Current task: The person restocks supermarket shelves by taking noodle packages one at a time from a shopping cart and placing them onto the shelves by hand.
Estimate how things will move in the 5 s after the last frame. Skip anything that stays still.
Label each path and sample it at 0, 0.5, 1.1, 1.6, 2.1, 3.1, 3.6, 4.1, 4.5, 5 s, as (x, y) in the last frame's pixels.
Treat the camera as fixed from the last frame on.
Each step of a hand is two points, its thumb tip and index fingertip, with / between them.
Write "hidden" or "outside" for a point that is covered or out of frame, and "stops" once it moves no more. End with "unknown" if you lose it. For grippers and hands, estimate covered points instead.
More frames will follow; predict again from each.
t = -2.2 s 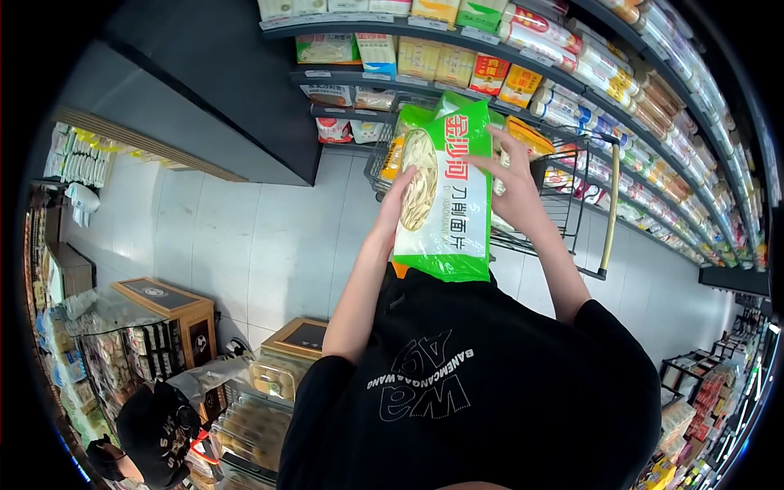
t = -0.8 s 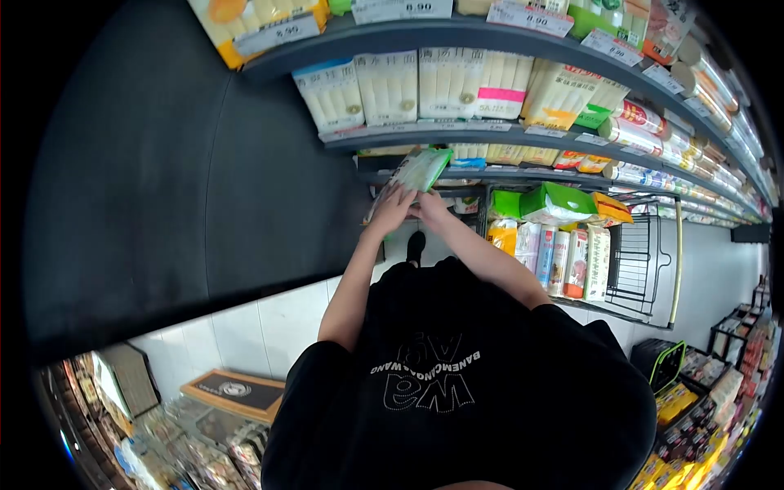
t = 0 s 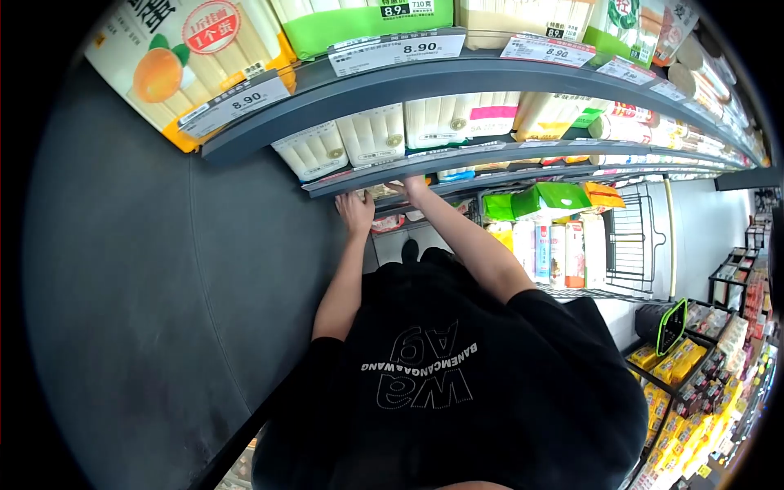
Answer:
white flat noodle pack with green bottom: (594, 251) (594, 251) (594, 251) (594, 251) (594, 251) (608, 253) (638, 267) (649, 265) (659, 240) (626, 131)
left hand: (366, 192)/(353, 181) (397, 234)/(392, 224) (517, 294)/(513, 294) (549, 283)/(544, 285) (589, 273)/(585, 275) (609, 266)/(603, 256) (646, 284)/(642, 269) (653, 278)/(641, 254) (657, 234)/(659, 219) (626, 145)/(617, 123)
right hand: (400, 163)/(392, 163) (498, 293)/(491, 292) (537, 368)/(531, 368) (600, 305)/(598, 303) (594, 276)/(603, 267) (617, 291)/(617, 281) (657, 245)/(643, 240) (680, 253)/(672, 244) (692, 264)/(700, 258) (673, 154)/(666, 143)

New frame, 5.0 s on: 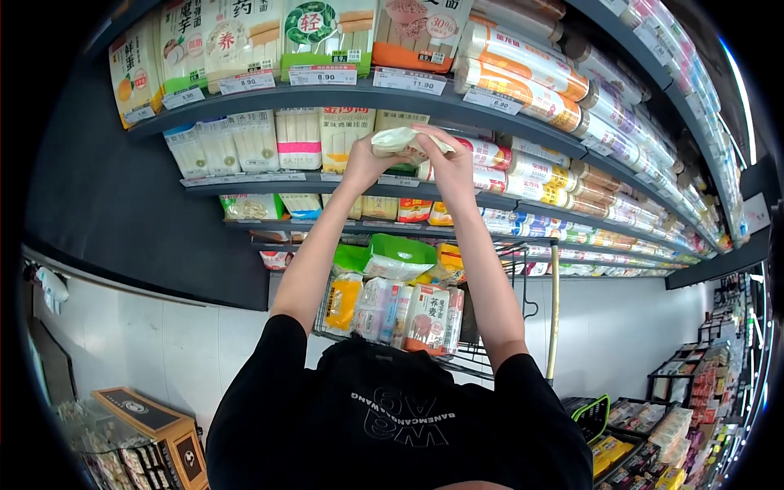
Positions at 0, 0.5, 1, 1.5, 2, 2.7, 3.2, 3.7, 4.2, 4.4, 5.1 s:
white and orange buckwheat noodle pack: (429, 318) (429, 318) (429, 318) (429, 318) (428, 319) (434, 320) (453, 322) (423, 275) (462, 156) (502, 139) (482, 17)
left hand: (406, 158)/(398, 139) (383, 132)/(363, 114) (367, 240)/(363, 231) (326, 322)/(323, 323) (415, 324)/(410, 327) (446, 328)/(442, 321) (451, 339)/(456, 324) (404, 295)/(442, 298) (363, 147)/(372, 139) (403, 96)/(424, 109) (402, 41)/(406, 22)
right hand: (422, 137)/(414, 128) (419, 114)/(432, 107) (412, 175)/(429, 152) (441, 353)/(440, 354) (434, 333)/(431, 327) (454, 322)/(455, 315) (502, 263)/(466, 259) (473, 245)/(452, 234) (520, 272)/(526, 165) (503, 187)/(565, 108) outside

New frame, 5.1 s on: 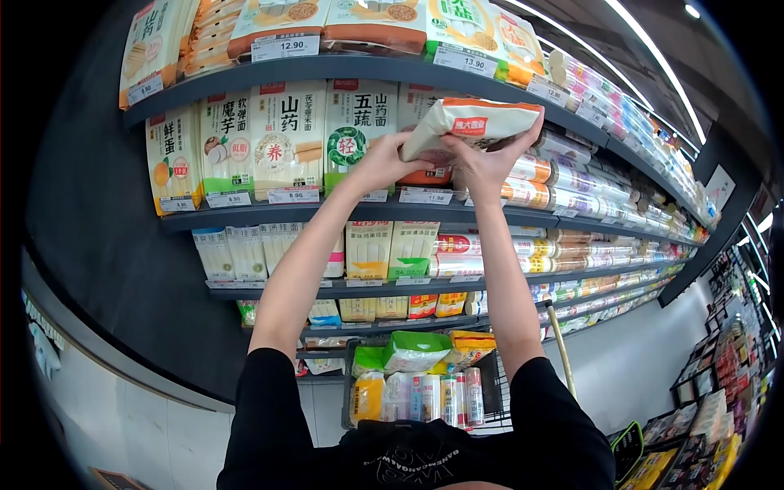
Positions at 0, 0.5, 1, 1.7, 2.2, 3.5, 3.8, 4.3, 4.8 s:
white and orange buckwheat noodle pack: (468, 132) (444, 137) (428, 145) (440, 146) (448, 146) stops
pink and white buckwheat noodle roll: (473, 396) (473, 396) (473, 396) (473, 396) (474, 385) (498, 420) (516, 438) (552, 443) (616, 417)
left hand: (431, 168)/(430, 152) (422, 168)/(406, 120) (419, 166)/(421, 142) (416, 421)/(411, 426) (420, 422)/(417, 428) (458, 391)/(483, 384) (466, 422)/(478, 412) (515, 435)/(517, 436) (600, 402)/(597, 404)
right hand: (441, 136)/(540, 110) (425, 127)/(494, 103) (436, 155)/(444, 136) (478, 417)/(482, 416) (468, 408)/(485, 401) (538, 425)/(510, 436) (565, 442)/(547, 430) (599, 429)/(581, 425) (642, 413)/(639, 409)

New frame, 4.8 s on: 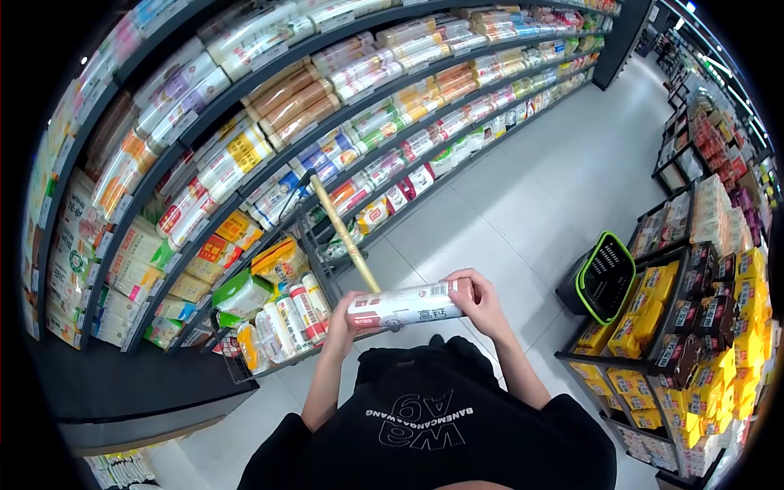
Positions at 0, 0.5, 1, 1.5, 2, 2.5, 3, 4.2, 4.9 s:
pink and white buckwheat noodle roll: (408, 305) (456, 237) (474, 114) (480, 70) (472, 33) (456, 36) stops
wire shopping cart: (292, 306) (292, 306) (292, 306) (292, 306) (292, 306) (292, 306) (292, 306) (327, 292) (397, 291)
left hand: (348, 295)/(361, 293) (425, 223)/(421, 212) (439, 109)/(434, 108) (468, 70)/(451, 56) (465, 36)/(454, 24) (454, 37)/(443, 30) (420, 71)/(411, 64) (400, 220)/(375, 233) (480, 321)/(475, 317)
right hand: (452, 292)/(448, 283) (512, 212)/(495, 213) (507, 92)/(508, 91) (514, 52)/(507, 53) (490, 17)/(489, 17) (470, 22)/(471, 18) (472, 51)/(471, 46) (447, 200)/(433, 201) (506, 263)/(500, 262)

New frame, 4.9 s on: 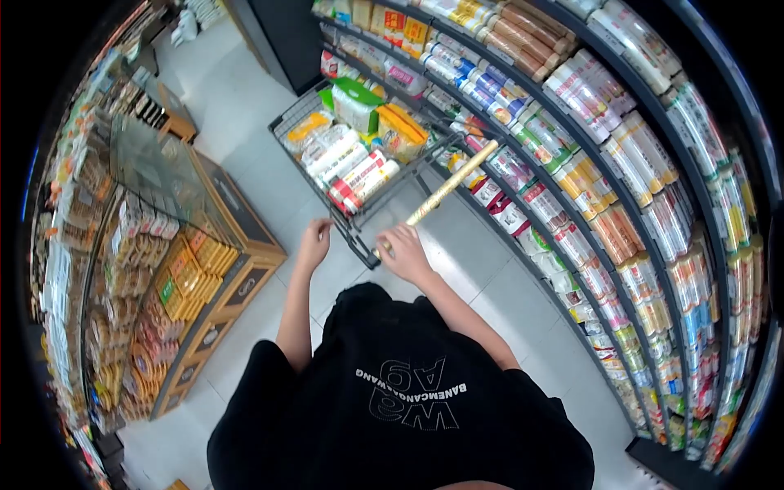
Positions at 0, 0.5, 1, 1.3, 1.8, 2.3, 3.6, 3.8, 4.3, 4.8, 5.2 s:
cream noodle roll with pagoda picture: (332, 156) (332, 156) (332, 156) (332, 156) (329, 198) (309, 187) (408, 350) (475, 423) (575, 409) (671, 306) (695, 218)
wire shopping cart: (368, 159) (346, 183) (366, 200) stops
left hand: (328, 229)/(333, 224) (264, 254)/(267, 249) (288, 206)/(287, 194) (317, 216)/(313, 206) (328, 226)/(322, 217) (311, 202)/(322, 208) (400, 280)/(442, 293) (457, 385)/(489, 362) (544, 393)/(578, 356) (654, 299)/(685, 264) (680, 201)/(713, 184)
right hand: (383, 245)/(384, 238) (393, 250)/(400, 248) (316, 230)/(318, 232) (326, 215)/(324, 216) (334, 228)/(333, 231) (317, 202)/(307, 212) (395, 402)/(437, 393) (482, 462)/(502, 444) (573, 444)/(607, 430) (667, 352)/(697, 329) (709, 266)/(737, 244)

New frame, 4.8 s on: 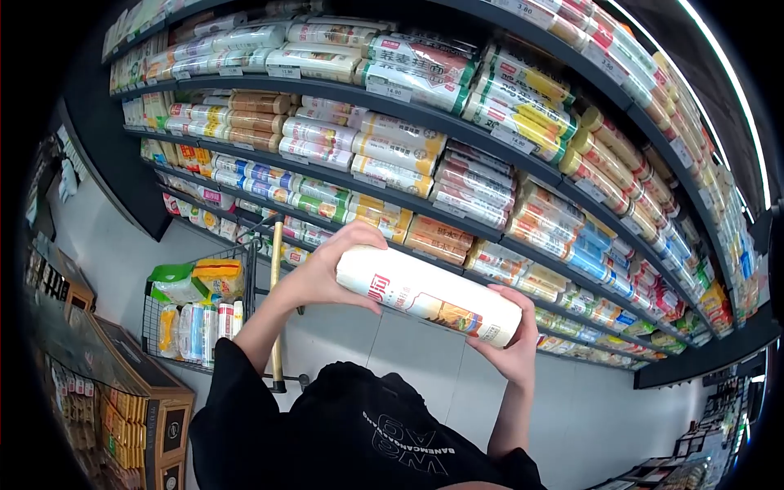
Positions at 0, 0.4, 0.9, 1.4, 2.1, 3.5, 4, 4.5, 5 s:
cream noodle roll with pagoda picture: (429, 295) (410, 181) (328, 58) (316, 37) (314, 45) stops
white, yellow and green egg noodle roll: (209, 336) (209, 336) (209, 336) (209, 336) (209, 336) (209, 336) (238, 347) (242, 356) (258, 390)
wire shopping cart: (208, 312) (208, 312) (208, 312) (208, 312) (208, 303) (235, 333) (256, 332) stops
left hand: (377, 307)/(385, 248) (347, 189)/(367, 135) (282, 65)/(298, 31) (281, 44)/(286, 18) (210, 269)/(208, 272) (230, 375)/(221, 369) (245, 368)/(231, 362) (231, 378)/(236, 366) (219, 398)/(238, 380)
right hand: (466, 344)/(500, 293) (465, 215)/(486, 158) (363, 73)/(373, 38) (330, 41)/(340, 19) (240, 224)/(236, 217) (243, 362)/(242, 355) (261, 388)/(264, 381) (237, 354)/(260, 353) (275, 382)/(284, 370)

